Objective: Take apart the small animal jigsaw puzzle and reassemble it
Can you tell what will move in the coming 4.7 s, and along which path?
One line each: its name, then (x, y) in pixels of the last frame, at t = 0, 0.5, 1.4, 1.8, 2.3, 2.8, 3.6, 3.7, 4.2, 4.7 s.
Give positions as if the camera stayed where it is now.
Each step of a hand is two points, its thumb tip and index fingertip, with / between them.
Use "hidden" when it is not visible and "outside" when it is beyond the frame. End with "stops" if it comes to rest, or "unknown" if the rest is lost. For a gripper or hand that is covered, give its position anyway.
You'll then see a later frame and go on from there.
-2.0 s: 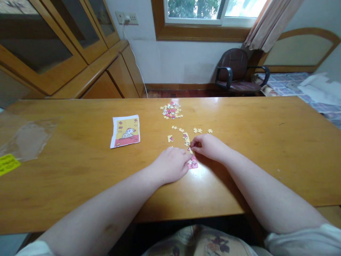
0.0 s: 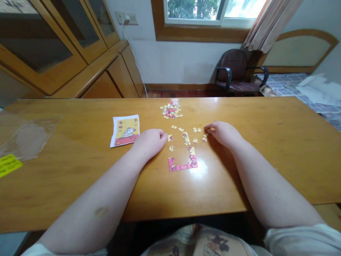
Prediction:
yellow puzzle piece: (172, 148) (172, 148) (174, 155) (172, 155) (171, 153) (170, 147) stops
left hand: (165, 135)/(161, 144) (171, 148)/(170, 147) (174, 174)/(175, 160) (171, 169)/(174, 159) (175, 164)/(174, 156) (172, 140)/(169, 140) (171, 139)/(168, 139) (171, 142)/(169, 141) (173, 147)/(170, 146) (172, 138)/(168, 139)

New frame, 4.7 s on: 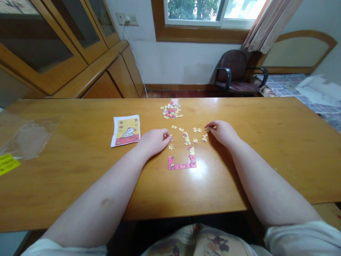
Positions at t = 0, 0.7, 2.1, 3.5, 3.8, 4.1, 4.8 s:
yellow puzzle piece: (205, 139) (205, 139) (203, 138) (186, 141) stops
left hand: (172, 138)/(168, 139) (169, 135)/(166, 137) (168, 135)/(167, 137) (178, 143)/(179, 143) stops
right hand: (209, 128)/(206, 128) (204, 130)/(201, 130) (206, 140)/(202, 139) (187, 142)/(187, 141) stops

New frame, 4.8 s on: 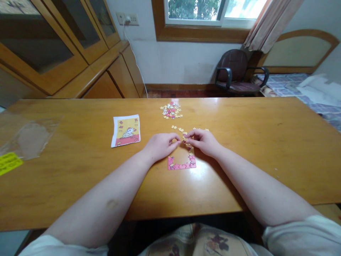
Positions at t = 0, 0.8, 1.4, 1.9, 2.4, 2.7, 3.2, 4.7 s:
yellow puzzle piece: (184, 140) (187, 135) (187, 134) (186, 135) (184, 141) (172, 131) (170, 139) (170, 141)
left hand: (179, 143)/(179, 142) (185, 170)/(187, 162) (172, 140)/(170, 137) (168, 138)/(168, 137) (182, 145)/(183, 143) (169, 134)/(174, 129) (171, 137)/(170, 138) (171, 143)/(170, 140)
right hand: (185, 141)/(185, 140) (189, 136)/(188, 134) (190, 135)/(187, 133) (189, 137)/(186, 135) (186, 144)/(185, 141) (181, 153)/(177, 145) (177, 168)/(171, 152) (180, 155)/(177, 144)

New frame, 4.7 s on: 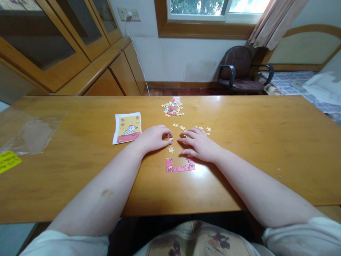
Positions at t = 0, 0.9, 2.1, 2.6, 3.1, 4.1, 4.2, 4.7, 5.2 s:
yellow puzzle piece: (208, 129) (208, 129) (208, 129) (208, 129) (208, 129) (209, 121) (207, 119) (173, 140) (173, 143)
left hand: (172, 141)/(171, 138) (168, 138)/(170, 138) (171, 138)/(172, 138) (172, 139)/(172, 139) (169, 131)/(169, 133) (169, 131)/(169, 132) (169, 132)/(170, 133) (171, 133)/(171, 134) (171, 135)/(171, 135)
right hand: (181, 154)/(178, 142) (179, 158)/(175, 141) (178, 167)/(173, 149) (212, 119)/(209, 119) (212, 128)/(210, 129) (209, 124)/(210, 125) (207, 121)/(209, 121) (178, 141)/(176, 141) (177, 142)/(175, 142)

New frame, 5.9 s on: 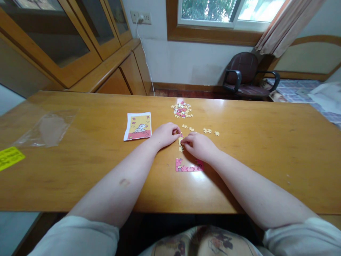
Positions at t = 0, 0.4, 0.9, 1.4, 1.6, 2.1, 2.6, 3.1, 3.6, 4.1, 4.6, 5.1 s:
yellow puzzle piece: (209, 131) (209, 131) (209, 131) (209, 131) (209, 131) (209, 131) (209, 131) (209, 131) (209, 131) (205, 137) stops
left hand: (180, 135)/(179, 135) (180, 135)/(178, 135) (180, 135)/(179, 135) (180, 135)/(179, 135) (180, 135)/(179, 135) (180, 135)/(179, 135) (180, 135)/(179, 135) (180, 137)/(179, 136) (180, 148)/(180, 143) (180, 142)/(179, 139) (179, 139)/(178, 136) (178, 135)/(177, 136)
right hand: (185, 144)/(181, 146) (188, 143)/(183, 144) (182, 152)/(181, 150) (185, 152)/(183, 150) (186, 150)/(184, 149) (185, 147)/(186, 147) (185, 147)/(185, 148) (210, 127)/(209, 128) (216, 131)/(214, 132) (207, 143)/(204, 140) stops

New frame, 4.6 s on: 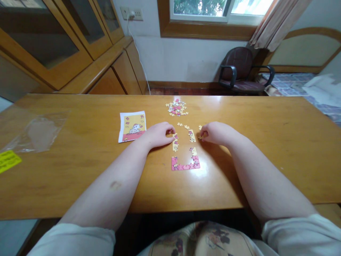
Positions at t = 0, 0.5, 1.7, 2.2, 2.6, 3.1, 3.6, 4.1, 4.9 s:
yellow puzzle piece: (201, 134) (202, 133) (196, 120) (191, 115) (187, 114) hidden hidden hidden hidden
left hand: (174, 138)/(173, 135) (173, 134)/(172, 134) (174, 131)/(173, 132) (174, 129)/(173, 131) (173, 125)/(172, 127) stops
right hand: (203, 139)/(202, 138) (205, 139)/(202, 137) (198, 121)/(197, 122) (191, 124)/(192, 119) (194, 117)/(191, 116) (188, 108)/(186, 108) (178, 115)/(176, 111) (185, 109)/(183, 110) (183, 109)/(181, 110)

